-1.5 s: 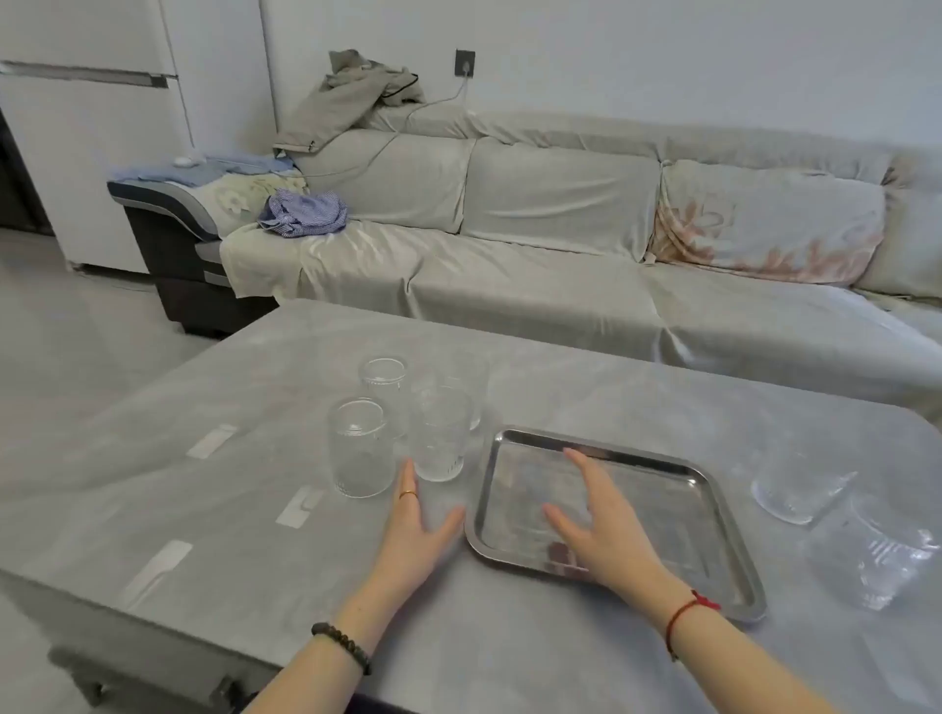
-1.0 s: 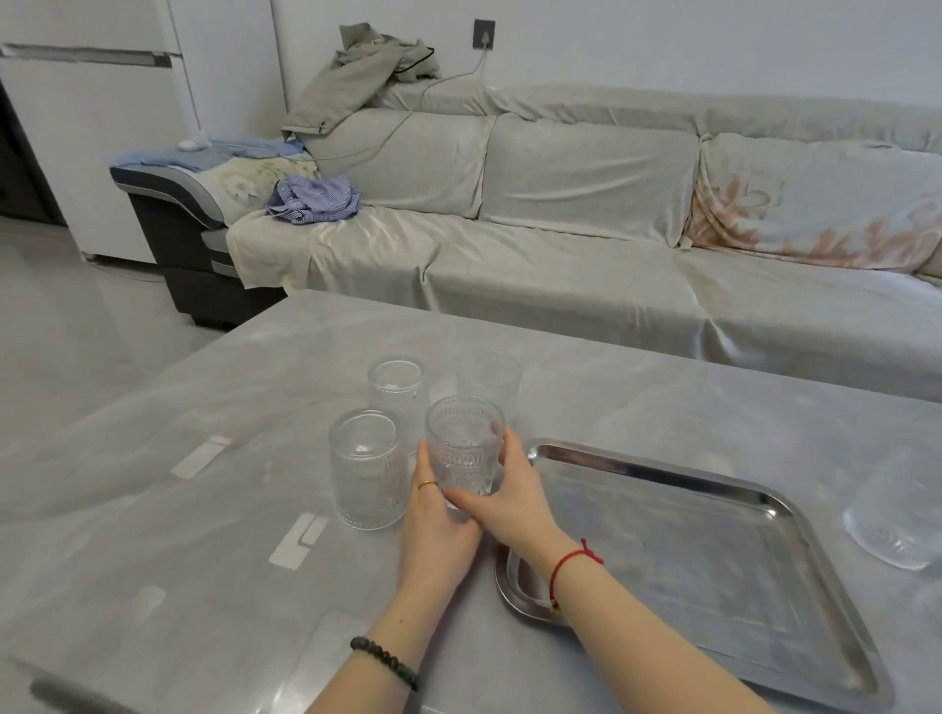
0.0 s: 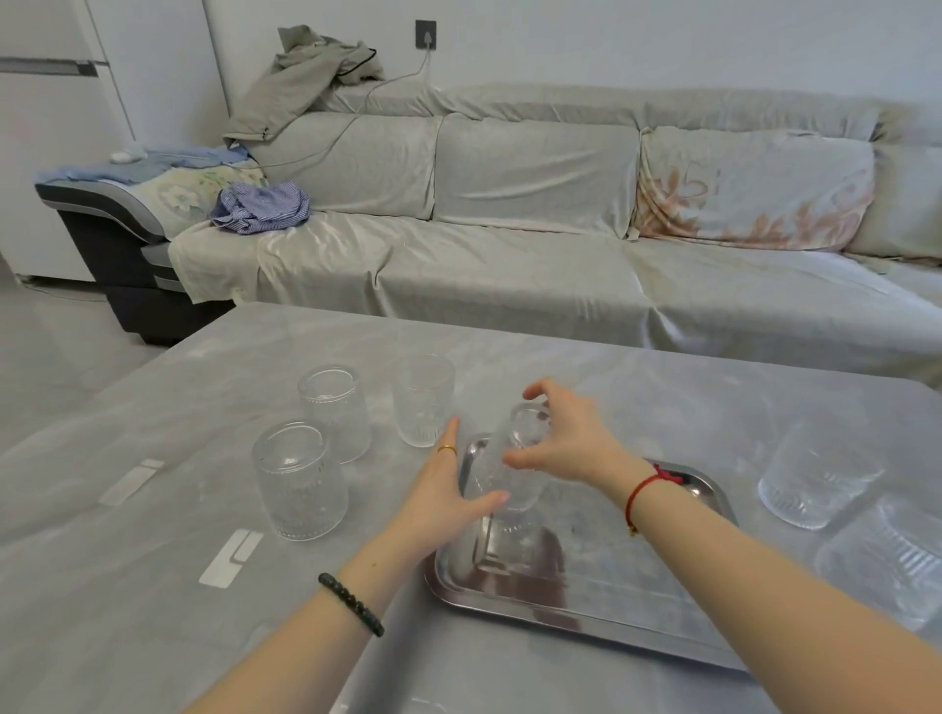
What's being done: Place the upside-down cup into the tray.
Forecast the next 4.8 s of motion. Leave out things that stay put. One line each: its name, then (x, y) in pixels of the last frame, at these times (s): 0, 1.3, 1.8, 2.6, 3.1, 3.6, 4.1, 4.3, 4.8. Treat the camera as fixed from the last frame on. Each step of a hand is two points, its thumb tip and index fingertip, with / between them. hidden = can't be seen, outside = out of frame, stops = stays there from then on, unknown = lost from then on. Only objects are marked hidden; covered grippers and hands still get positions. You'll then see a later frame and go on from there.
clear ribbed glass cup: (300, 480) (300, 480) (299, 474) (613, 478) (597, 465) (587, 465) stops
left hand: (509, 493)/(453, 415) (418, 475)/(371, 416) (332, 485)/(290, 454) (621, 523)/(570, 445) (607, 507)/(557, 442) (557, 561)/(543, 481) (510, 618)/(441, 502) (501, 602)/(443, 496) (358, 409)/(296, 362)
right hand: (498, 453)/(521, 395) (413, 467)/(426, 401) (279, 533)/(323, 444) (570, 510)/(616, 439) (566, 495)/(607, 441) (621, 508)/(646, 452) (717, 583)/(730, 536) (715, 554)/(721, 503) (338, 423)/(370, 368)

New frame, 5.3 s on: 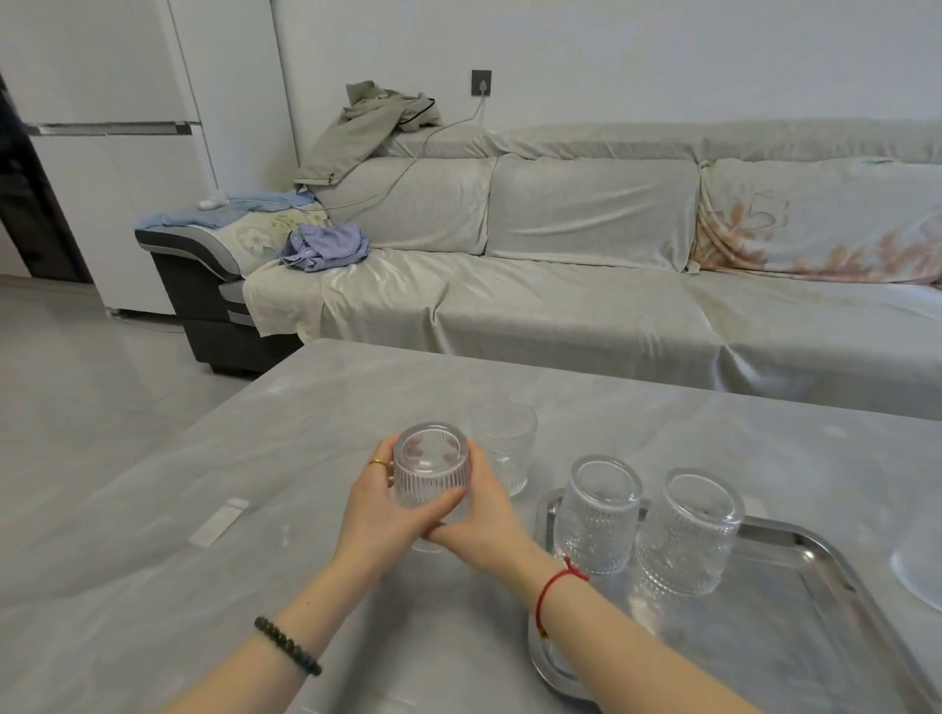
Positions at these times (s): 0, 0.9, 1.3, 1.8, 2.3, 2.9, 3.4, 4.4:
clear ribbed glass cup: (431, 477) (836, 563) (799, 544) stops
clear ribbed glass cup: (505, 449) (505, 449) (505, 449) (505, 449) (500, 445) (484, 471) (629, 592) (601, 595)
left hand: (466, 497)/(431, 445) (844, 598)/(771, 525) (822, 618)/(754, 536) (580, 496)/(603, 493) (512, 465)/(460, 423) (493, 453)/(486, 460) (555, 557)/(544, 491) (595, 686)/(533, 569)
right hand: (412, 530)/(431, 443) (782, 592)/(818, 526) (761, 571)/(803, 514) (738, 552)/(734, 517) (484, 499)/(522, 446) (462, 513)/(506, 449) (603, 596)/(641, 505) (731, 693)/(743, 642)

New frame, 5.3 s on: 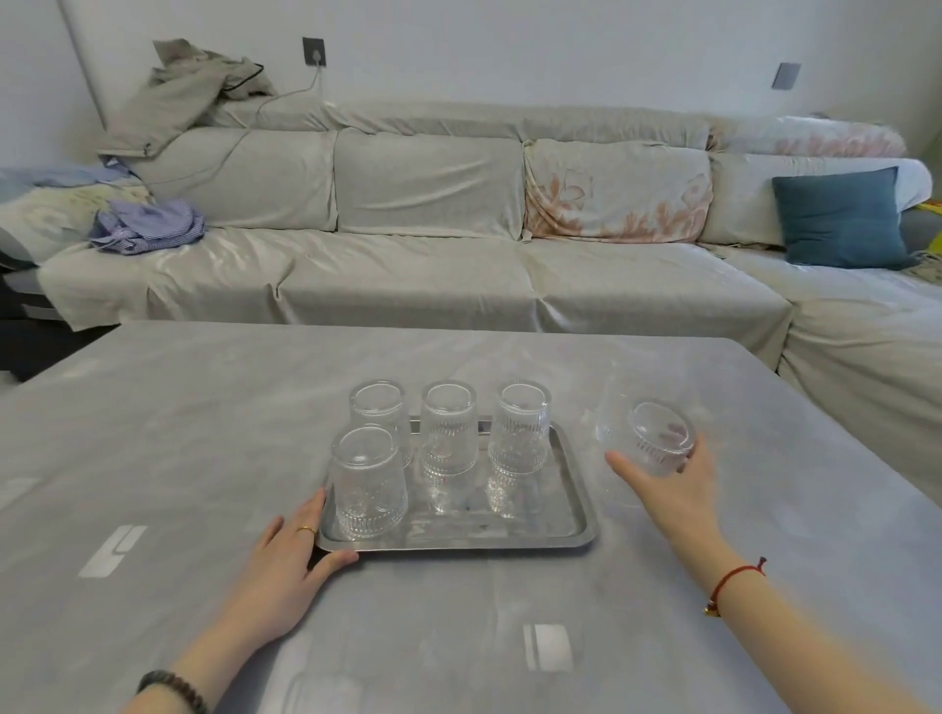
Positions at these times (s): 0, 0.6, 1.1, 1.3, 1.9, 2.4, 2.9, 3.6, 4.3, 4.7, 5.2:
clear ribbed glass cup: (449, 427) (449, 427) (449, 427) (449, 427) (449, 427) (449, 427) (449, 427) (449, 427) (449, 427) (449, 427) (449, 406)
clear ribbed glass cup: (520, 425) (520, 425) (520, 425) (520, 425) (520, 425) (520, 425) (520, 425) (520, 425) (513, 406) (503, 402) (496, 402)
clear ribbed glass cup: (652, 445) (441, 480) stops
clear ribbed glass cup: (626, 408) (626, 408) (626, 408) (626, 408) (630, 417) (594, 423) (516, 481) stops
left hand: (355, 542)/(321, 476) (363, 545)/(324, 477) (364, 544)/(322, 480) (365, 545)/(324, 480) (365, 545)/(327, 478) (357, 540)/(320, 478) (359, 537)/(319, 476) (321, 496)/(305, 468) (400, 406)/(369, 376) (402, 399)/(369, 365) (457, 419)/(445, 372)
right hand: (603, 455)/(658, 423) (405, 494)/(455, 436) (523, 451)/(554, 412) (611, 426)/(662, 397) (597, 424)/(656, 407) (572, 443)/(593, 381) (491, 477)/(508, 412) (535, 442)/(550, 411) (517, 401)/(527, 393) (509, 395)/(521, 382) (448, 421)/(460, 377)

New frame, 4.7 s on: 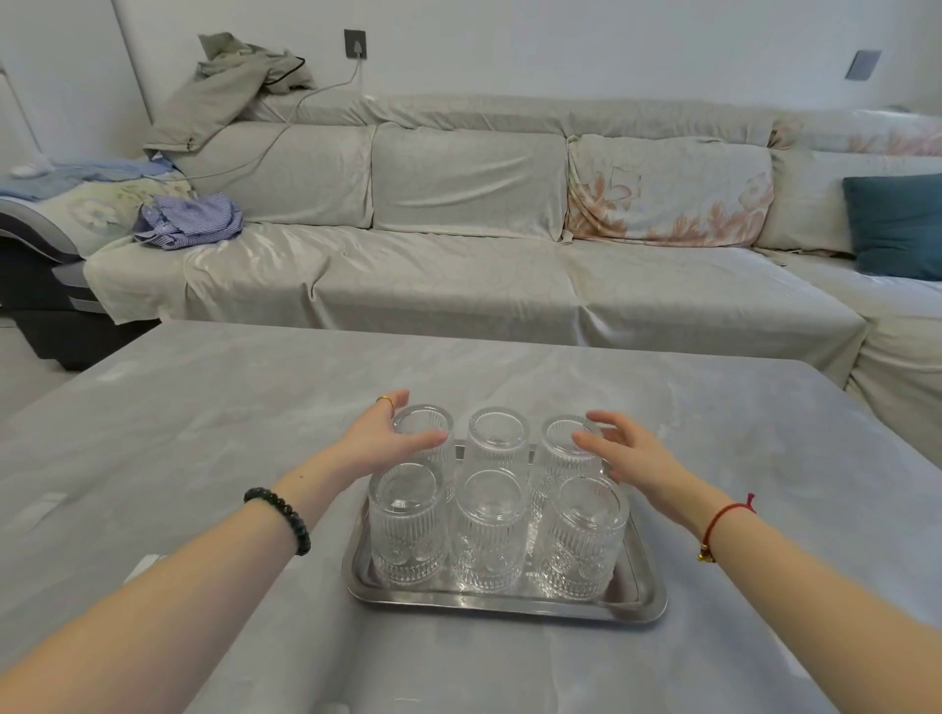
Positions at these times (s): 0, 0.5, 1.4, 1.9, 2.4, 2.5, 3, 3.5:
left hand: (447, 430)/(410, 387) (508, 455)/(493, 398) (429, 560)/(383, 483) (428, 543)/(387, 478) (432, 557)/(380, 498) (427, 555)/(379, 497) (401, 588)/(339, 508) (392, 591)/(346, 521)
right hand: (568, 432)/(579, 413) (498, 459)/(509, 404) (549, 578)/(609, 489) (549, 557)/(608, 478) (464, 575)/(488, 571) (470, 561)/(486, 567) (617, 553)/(626, 545) (643, 590)/(659, 549)

